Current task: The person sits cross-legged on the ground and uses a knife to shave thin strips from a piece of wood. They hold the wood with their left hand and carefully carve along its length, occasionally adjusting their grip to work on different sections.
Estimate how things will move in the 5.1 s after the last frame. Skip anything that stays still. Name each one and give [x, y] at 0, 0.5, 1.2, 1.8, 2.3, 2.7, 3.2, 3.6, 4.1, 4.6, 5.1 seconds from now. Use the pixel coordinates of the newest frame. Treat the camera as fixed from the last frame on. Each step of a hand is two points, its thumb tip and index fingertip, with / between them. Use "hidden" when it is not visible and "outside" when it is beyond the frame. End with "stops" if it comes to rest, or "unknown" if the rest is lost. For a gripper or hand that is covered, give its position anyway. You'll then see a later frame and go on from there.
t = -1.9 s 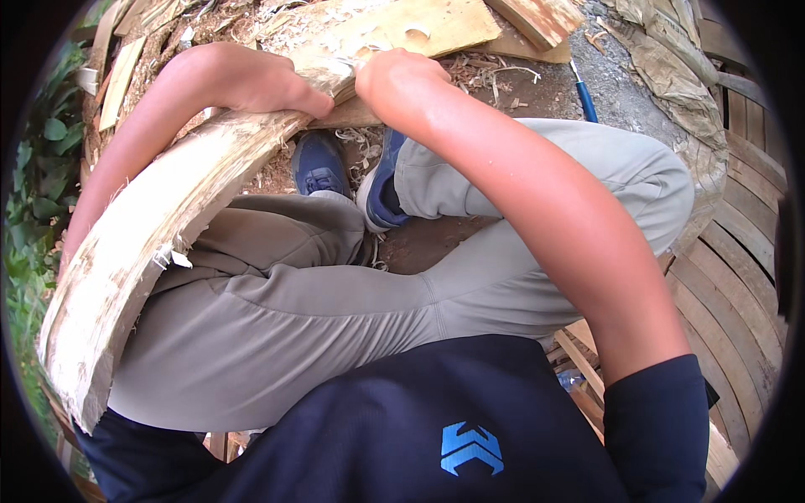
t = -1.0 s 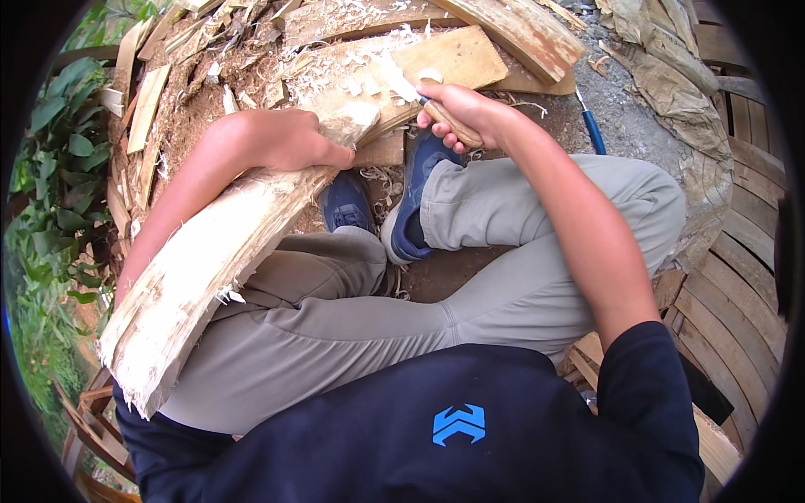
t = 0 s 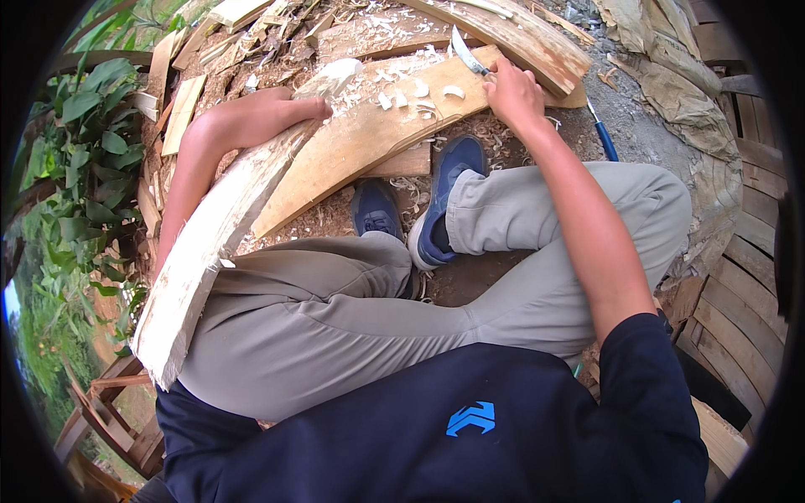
curved pale wood piece: [233, 201] [185, 200] [247, 204] [345, 36] [369, 40] [389, 62] [380, 83] [355, 71] [326, 56] [270, 61] [237, 77]
curved knife with wooden handle: [484, 70] [476, 69] [476, 69] [476, 69] [476, 69] [476, 69] [476, 69] [476, 69] [484, 75] [410, 138] [350, 147]
left hand: [327, 114]/[306, 118] [257, 107]/[266, 80] [353, 110]/[346, 121] [332, 101]/[334, 97] [358, 116]/[374, 109] [403, 136]/[402, 136] [410, 148]/[401, 151] [383, 137]/[375, 133] [330, 114]/[330, 119] [263, 99]/[270, 95] [234, 99]/[241, 89]
right hand: [490, 86]/[497, 72] [345, 205]/[326, 181] [395, 104]/[368, 70] [425, 116]/[423, 101] [423, 124]/[429, 97] [440, 142]/[452, 104] [398, 167]/[431, 100] [443, 120]/[450, 87] [501, 98]/[521, 85] [415, 157]/[439, 152] [389, 159]/[399, 143]

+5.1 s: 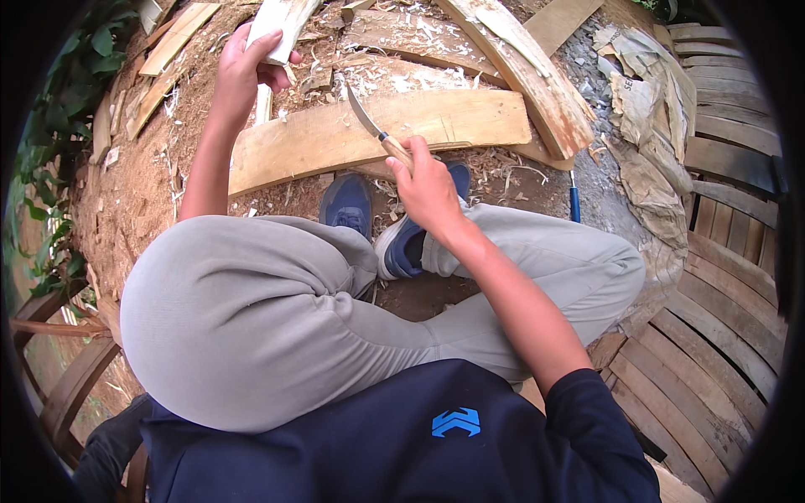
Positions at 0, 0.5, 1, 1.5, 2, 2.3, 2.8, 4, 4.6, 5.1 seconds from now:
curved pale wood piece: [292, 10] [317, 3] [381, 102] [383, 106] [339, 75] [348, 31] [434, 17] [400, 20] [420, 23] [418, 23]
curved knife with wooden handle: [382, 136] [449, 97] [515, 114] [486, 138] [488, 138] [549, 137] [579, 141] [672, 110] [634, 144] [608, 133]
left hand: [280, 31]/[284, 25] [285, 55]/[291, 43] [318, 168]/[319, 145] [312, 186]/[308, 168] [260, 113]/[251, 100] outside outside outside outside outside
right hand: [395, 160]/[407, 148] [467, 122]/[470, 120] [503, 131]/[500, 130] [472, 144]/[478, 150] [465, 140]/[467, 146] [501, 124]/[498, 134] [508, 116]/[501, 126] [513, 63]/[507, 66] [498, 75]/[485, 76] [466, 93]/[465, 91]

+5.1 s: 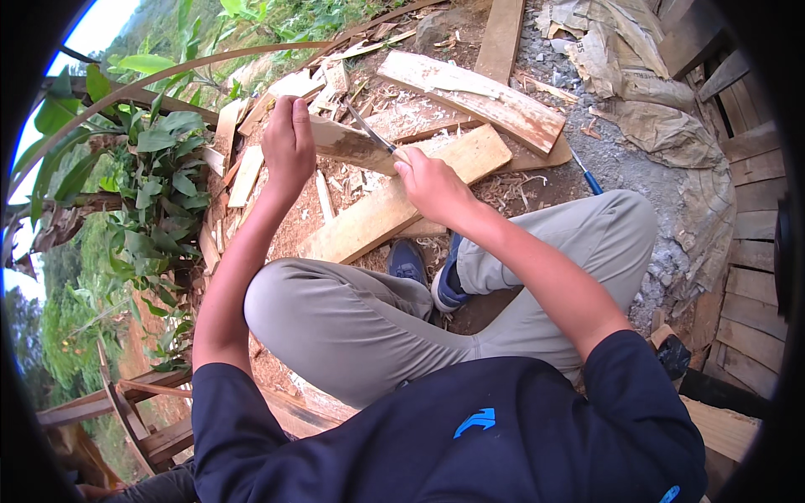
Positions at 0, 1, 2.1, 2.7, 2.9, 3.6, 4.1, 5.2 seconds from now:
curved knife with wooden handle: [391, 150] [419, 97] [390, 128] [384, 115] [428, 80] [385, 141] [391, 140] [377, 123]
left hand: [301, 99]/[303, 106] [303, 98]/[305, 105] [312, 128]/[298, 116] [310, 123]/[293, 114] [311, 121]/[291, 115] [312, 108]/[291, 95] [319, 108]/[303, 91] [319, 113]/[298, 102]
right hand: [400, 160]/[409, 156] [422, 127]/[427, 119] [405, 143]/[409, 136] [398, 139]/[404, 134] [411, 126]/[420, 112] [398, 153]/[406, 143] [403, 152]/[415, 142] [393, 144]/[404, 134]

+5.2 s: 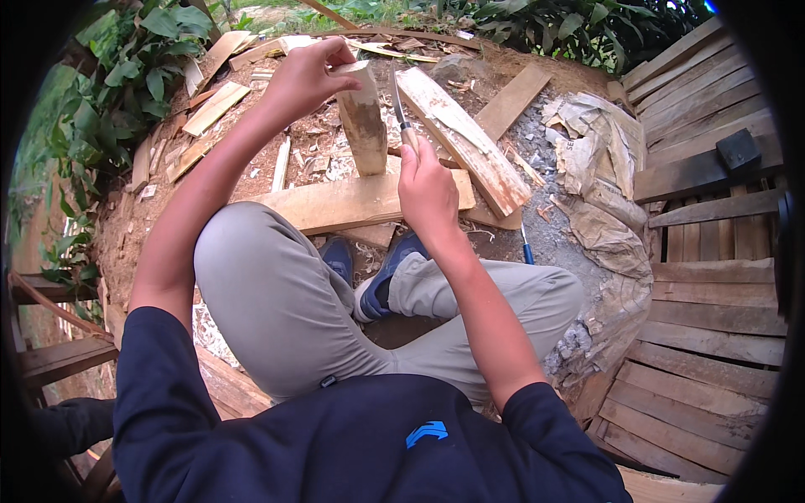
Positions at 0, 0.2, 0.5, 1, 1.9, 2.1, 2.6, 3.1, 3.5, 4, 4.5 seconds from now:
curved knife with wooden handle: [405, 124] [466, 88] [408, 125] [400, 131] [394, 152] [431, 101] [410, 113] [403, 123] [396, 144] [391, 147] [390, 150]
right hand: [411, 150]/[418, 147] [446, 121]/[452, 115] [413, 148]/[422, 148] [406, 155]/[416, 147] [398, 174]/[410, 170] [426, 134]/[436, 128] [410, 143]/[420, 144] [409, 147]/[419, 147] [402, 161]/[412, 168] [396, 168]/[409, 174] [394, 172]/[408, 177]

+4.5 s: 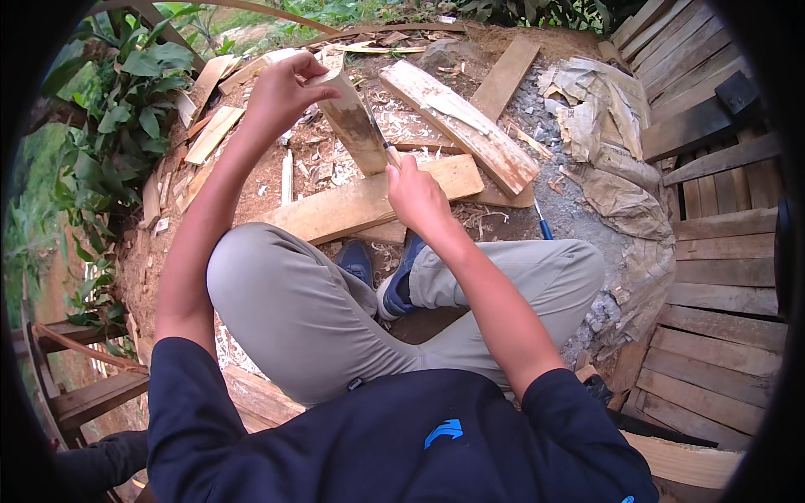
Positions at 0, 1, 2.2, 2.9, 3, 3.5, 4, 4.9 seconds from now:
curved knife with wooden handle: [386, 146] [437, 80] [427, 71] [393, 129] [391, 125] [395, 130] [394, 129] [391, 140]
left hand: [339, 93]/[321, 75] [328, 79]/[313, 65] [344, 77]/[327, 63] [336, 83]/[324, 71] [339, 83]/[326, 71] [337, 84]/[322, 72] [330, 79]/[312, 70] [327, 87]/[311, 75]
right hand: [394, 168]/[410, 170] [437, 96]/[456, 108] [431, 91]/[433, 100] [397, 137]/[403, 141] [399, 133]/[405, 138] [406, 142]/[411, 140] [408, 139]/[414, 139] [396, 151]/[404, 147]

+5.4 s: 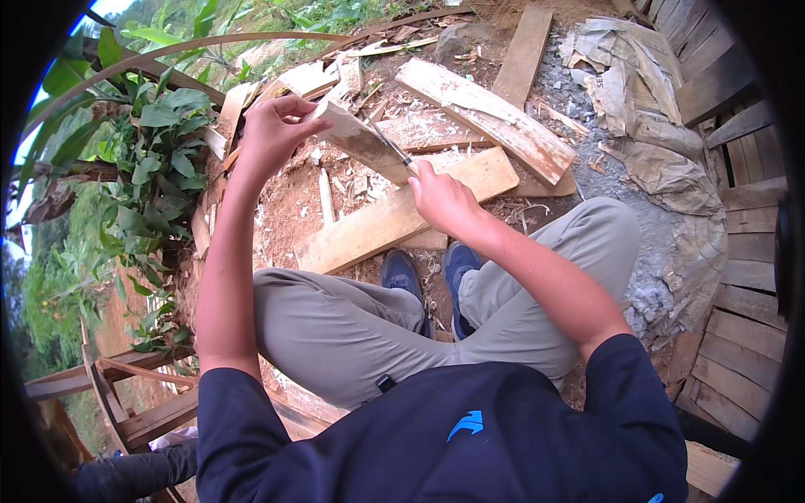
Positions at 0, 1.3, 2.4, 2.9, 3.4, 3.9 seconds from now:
curved knife with wooden handle: [407, 162] [424, 125] [407, 164] [441, 108] [415, 137] [402, 141]
right hand: [414, 169]/[424, 162] [431, 134]/[438, 131] [412, 180]/[423, 174] [436, 128]/[434, 134] [424, 144]/[430, 148] [414, 149]/[427, 145]

